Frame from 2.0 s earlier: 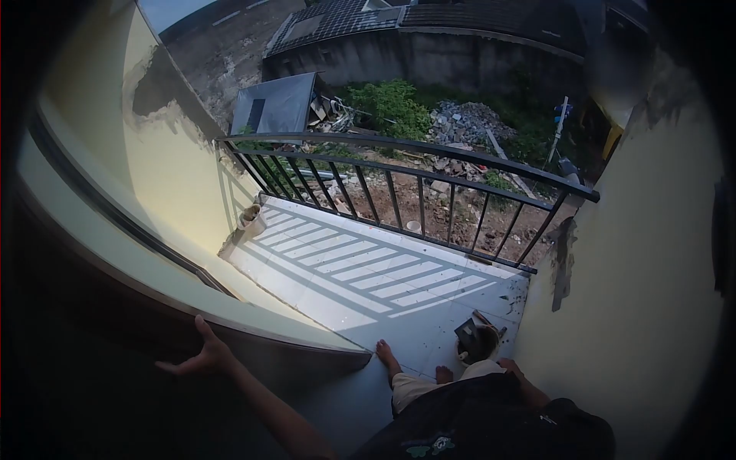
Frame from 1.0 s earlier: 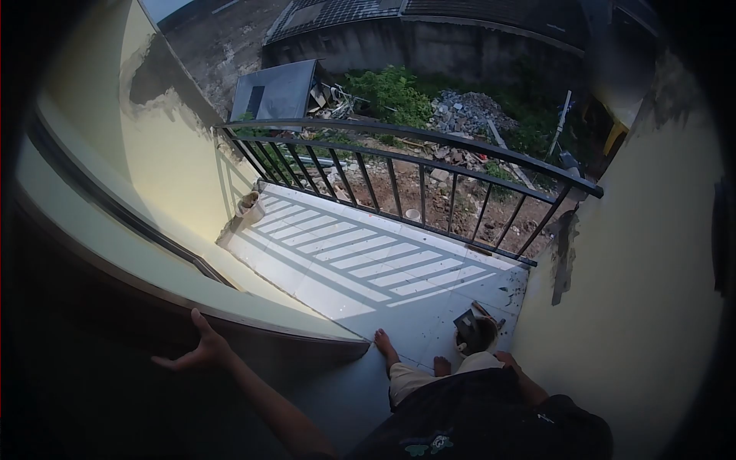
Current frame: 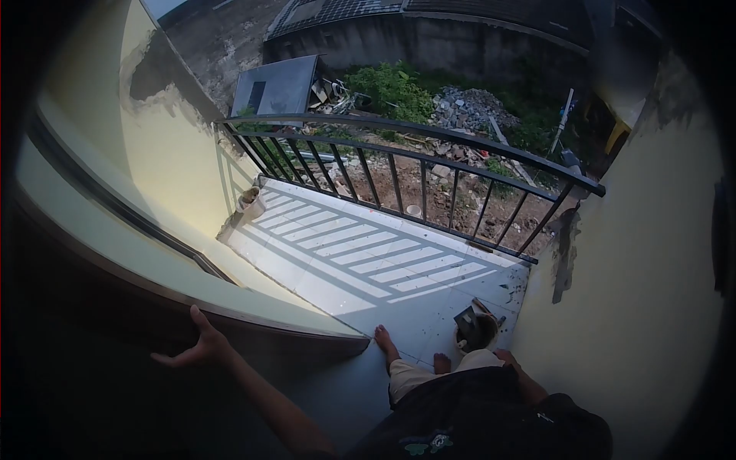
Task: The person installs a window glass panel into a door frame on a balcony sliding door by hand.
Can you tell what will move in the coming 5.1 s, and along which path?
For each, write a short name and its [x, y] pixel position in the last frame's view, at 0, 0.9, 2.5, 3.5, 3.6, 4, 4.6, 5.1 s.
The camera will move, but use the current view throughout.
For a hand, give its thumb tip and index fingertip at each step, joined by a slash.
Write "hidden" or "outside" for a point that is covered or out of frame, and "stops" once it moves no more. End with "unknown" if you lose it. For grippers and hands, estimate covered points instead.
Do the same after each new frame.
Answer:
left hand: [192, 305]/[153, 353] [192, 306]/[152, 353] [192, 308]/[153, 352] [187, 325]/[161, 356] [187, 325]/[161, 356] [188, 328]/[163, 357] [196, 320]/[167, 339] [190, 332]/[159, 349]

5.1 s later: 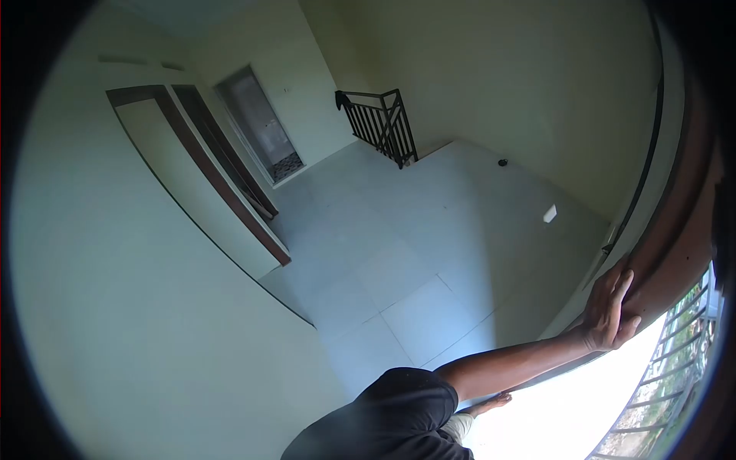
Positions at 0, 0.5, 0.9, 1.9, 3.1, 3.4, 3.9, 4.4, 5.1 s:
left hand: [631, 313]/[626, 268] [633, 314]/[626, 268] [632, 313]/[627, 268] [633, 313]/[627, 268] [636, 318]/[625, 270] [637, 333]/[625, 276] [638, 327]/[632, 272] [641, 325]/[632, 273] [644, 322]/[637, 273]

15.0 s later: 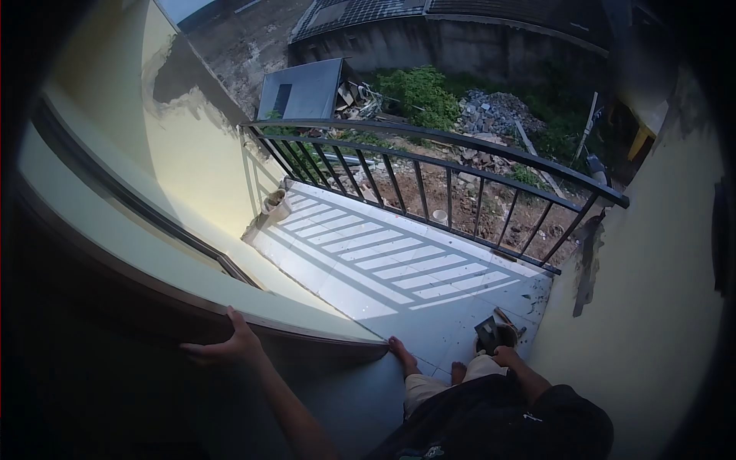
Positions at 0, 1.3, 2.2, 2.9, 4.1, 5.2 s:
right hand: [486, 359]/[494, 355] [485, 358]/[494, 354] [485, 359]/[494, 355] [485, 360]/[494, 355] [485, 360]/[493, 355] [510, 290]/[517, 279]

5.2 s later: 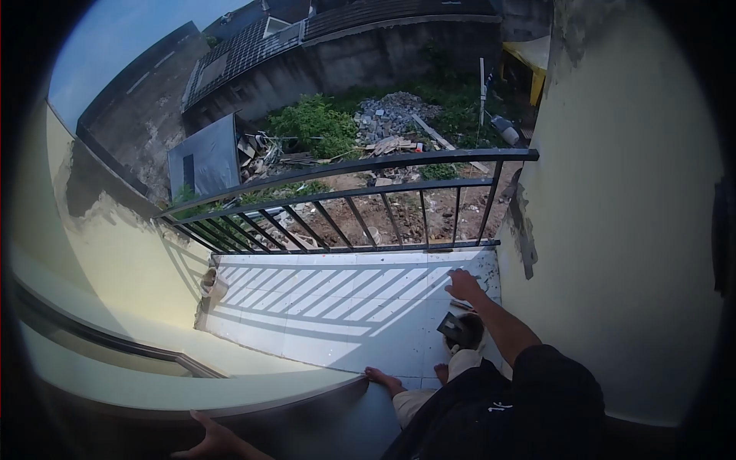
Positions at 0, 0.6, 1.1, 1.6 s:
left hand: [188, 412]/[172, 456] [187, 412]/outside [188, 427]/outside [190, 430]/outside
right hand: [448, 289]/[451, 275] [436, 176]/[439, 155] [415, 173]/[417, 146] [404, 170]/[409, 157]

